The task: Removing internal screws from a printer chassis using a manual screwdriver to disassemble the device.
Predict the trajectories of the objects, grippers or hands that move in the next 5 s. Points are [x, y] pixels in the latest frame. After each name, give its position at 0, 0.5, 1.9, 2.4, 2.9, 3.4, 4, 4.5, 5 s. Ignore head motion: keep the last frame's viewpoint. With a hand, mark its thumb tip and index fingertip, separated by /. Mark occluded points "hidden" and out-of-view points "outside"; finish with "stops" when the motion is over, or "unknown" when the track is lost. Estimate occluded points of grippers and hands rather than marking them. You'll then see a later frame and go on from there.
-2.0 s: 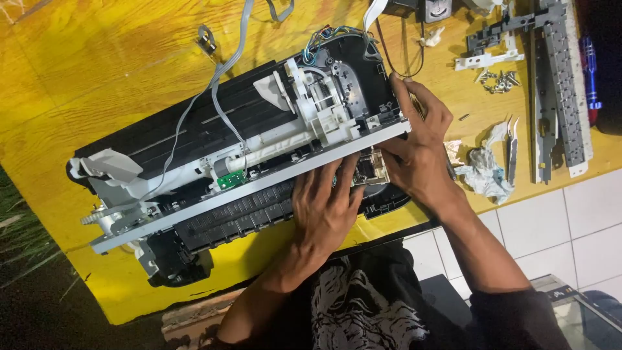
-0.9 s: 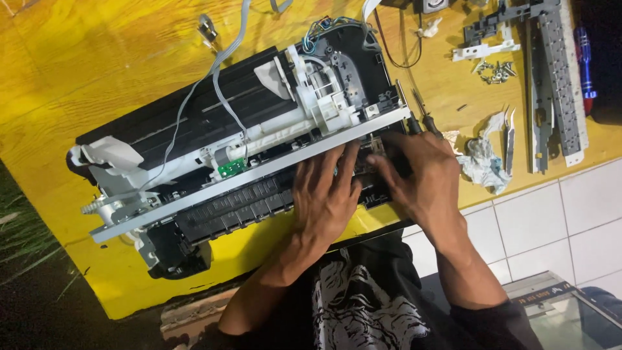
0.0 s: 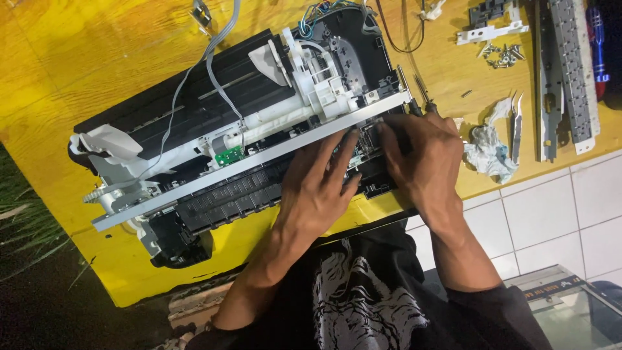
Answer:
small printhead capping assembly: [365, 144] [364, 143] [367, 144] [363, 150] [356, 151] [355, 153] [374, 152] [368, 160] [366, 158]
left hand: [356, 172]/[357, 135] [356, 168]/[355, 136] [348, 169]/[352, 140] [343, 170]/[351, 137] [335, 167]/[344, 138] [329, 171]/[340, 148] [353, 171]/[362, 149] [349, 170]/[357, 162] [353, 170]/[360, 165]
right hand: [383, 132]/[384, 125] [376, 126]/[379, 119] [378, 146]/[384, 128] [375, 157]/[385, 136] [400, 145]/[396, 129] [373, 132]/[375, 128] [393, 128]/[389, 127] [369, 136]/[377, 134] [368, 134]/[376, 134]

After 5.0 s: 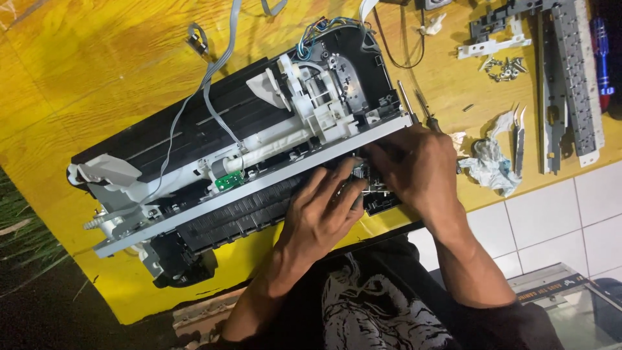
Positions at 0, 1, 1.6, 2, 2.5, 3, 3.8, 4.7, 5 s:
small printhead capping assembly: [366, 178] [363, 183] [371, 180] [374, 177] [372, 175] [372, 175] [373, 172] [379, 158] [378, 158]
left hand: [354, 190]/[360, 187] [356, 197]/[360, 195] [361, 199]/[362, 197] [360, 198]/[362, 199] [351, 189]/[356, 191] [354, 189]/[358, 187] [352, 187]/[350, 186] [364, 173]/[359, 160] [369, 189]/[356, 162]
right hand: [369, 153]/[376, 152] [363, 149]/[382, 145] [385, 155]/[389, 151] [381, 156]/[385, 149] [380, 160]/[380, 154] [386, 154]/[384, 155] [383, 204]/[388, 159] [387, 179]/[395, 143] [387, 180]/[393, 137]

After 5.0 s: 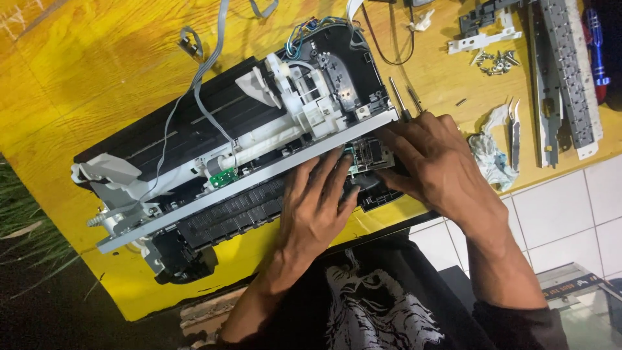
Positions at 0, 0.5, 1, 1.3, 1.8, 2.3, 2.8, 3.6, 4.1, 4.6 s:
small printhead capping assembly: [369, 154] [361, 159] [357, 158] [357, 157] [369, 155] [356, 159] [355, 159] [355, 161] [353, 161] [360, 163]
left hand: [362, 185]/[347, 158] [348, 186]/[334, 173] [345, 188]/[332, 172] [343, 184]/[338, 168] [357, 177]/[363, 135] [344, 197]/[335, 172] [341, 193]/[334, 166] [319, 199]/[309, 177] [326, 198]/[323, 175] [325, 195]/[326, 174]
right hand: [379, 175]/[383, 133] [379, 175]/[375, 141] [372, 183]/[373, 143] [383, 159]/[384, 158] [393, 158]/[389, 152] [382, 155]/[377, 143] [379, 146]/[374, 146] [388, 148]/[381, 149] [381, 157]/[384, 150] [392, 145]/[393, 146]

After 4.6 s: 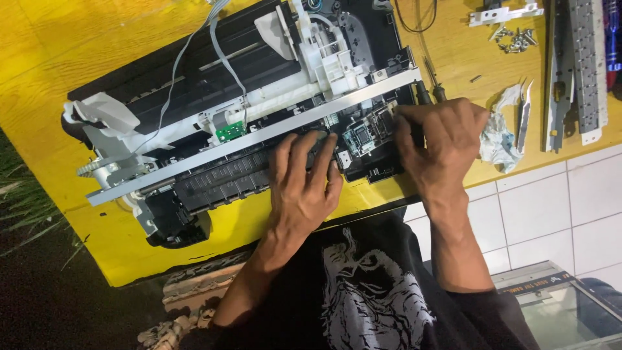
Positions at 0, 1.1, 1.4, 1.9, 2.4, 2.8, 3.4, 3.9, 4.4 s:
small printhead capping assembly: [369, 131] [379, 120] [372, 123] [369, 123] [366, 125] [355, 124] [372, 123] stops
left hand: [332, 162]/[335, 140] [364, 146]/[341, 122] [364, 149]/[341, 117] [360, 151]/[357, 125] [355, 153]/[358, 133] [351, 162]/[353, 142] [353, 159]/[352, 139] [358, 153]/[359, 137] [357, 150]/[364, 130]
right hand: [404, 115]/[406, 115] [416, 110]/[412, 107] [409, 115]/[406, 112] [391, 122]/[392, 116] [386, 120]/[385, 106] [371, 131]/[368, 108] [403, 133]/[402, 105] [386, 138]/[389, 114] [382, 129]/[377, 108]

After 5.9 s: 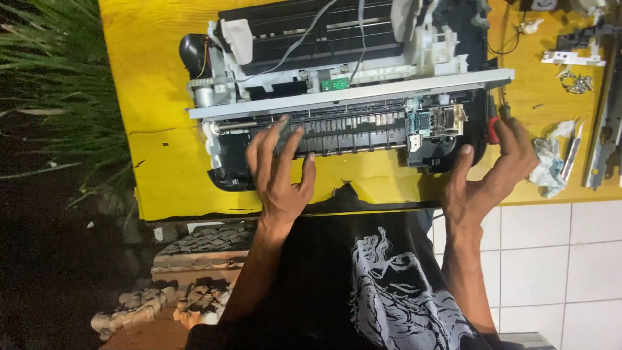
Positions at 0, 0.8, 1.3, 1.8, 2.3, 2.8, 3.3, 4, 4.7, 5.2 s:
left hand: [308, 150]/[300, 131] [317, 130]/[301, 111] [283, 137]/[237, 119] [280, 142]/[238, 122] [279, 142]/[238, 118] [305, 144]/[262, 117] [337, 136]/[309, 106] [393, 139]/[376, 145] [395, 144]/[400, 126] [400, 136]/[399, 124]
right hand: [471, 145]/[498, 124] [465, 142]/[493, 120] [464, 140]/[490, 118] [458, 147]/[484, 124] [448, 148]/[476, 125] [447, 146]/[471, 128] [451, 151]/[469, 135] [451, 153]/[467, 136] [461, 154]/[464, 140] [530, 147]/[529, 144]

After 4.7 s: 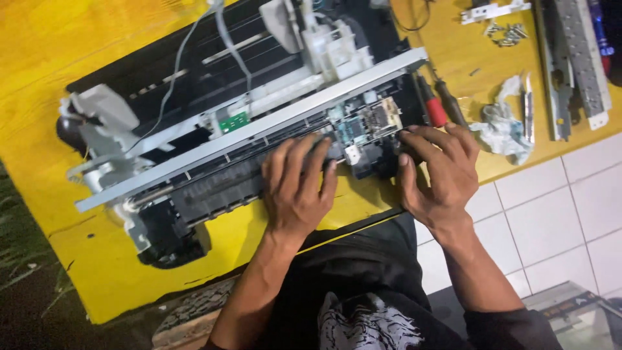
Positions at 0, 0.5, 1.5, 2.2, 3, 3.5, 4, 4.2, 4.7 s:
red and black handled screwdriver: [430, 100] [430, 100] [399, 167] [364, 160] [350, 158] [343, 150] [353, 142] [347, 140] [353, 138]
left hand: [333, 162]/[330, 141] [332, 154]/[327, 139] [333, 162]/[327, 145] [304, 101]/[325, 79] [309, 95]/[326, 82] [294, 106]/[326, 81] [304, 108]/[327, 86] [303, 111]/[328, 85] [301, 117]/[321, 77]
right hand: [403, 154]/[402, 136] [479, 121]/[477, 117] [405, 189]/[403, 162] [371, 175]/[367, 148] [359, 159]/[346, 169] [339, 160]/[344, 141] [357, 144]/[335, 122] [349, 144]/[339, 120] [342, 135]/[352, 109]

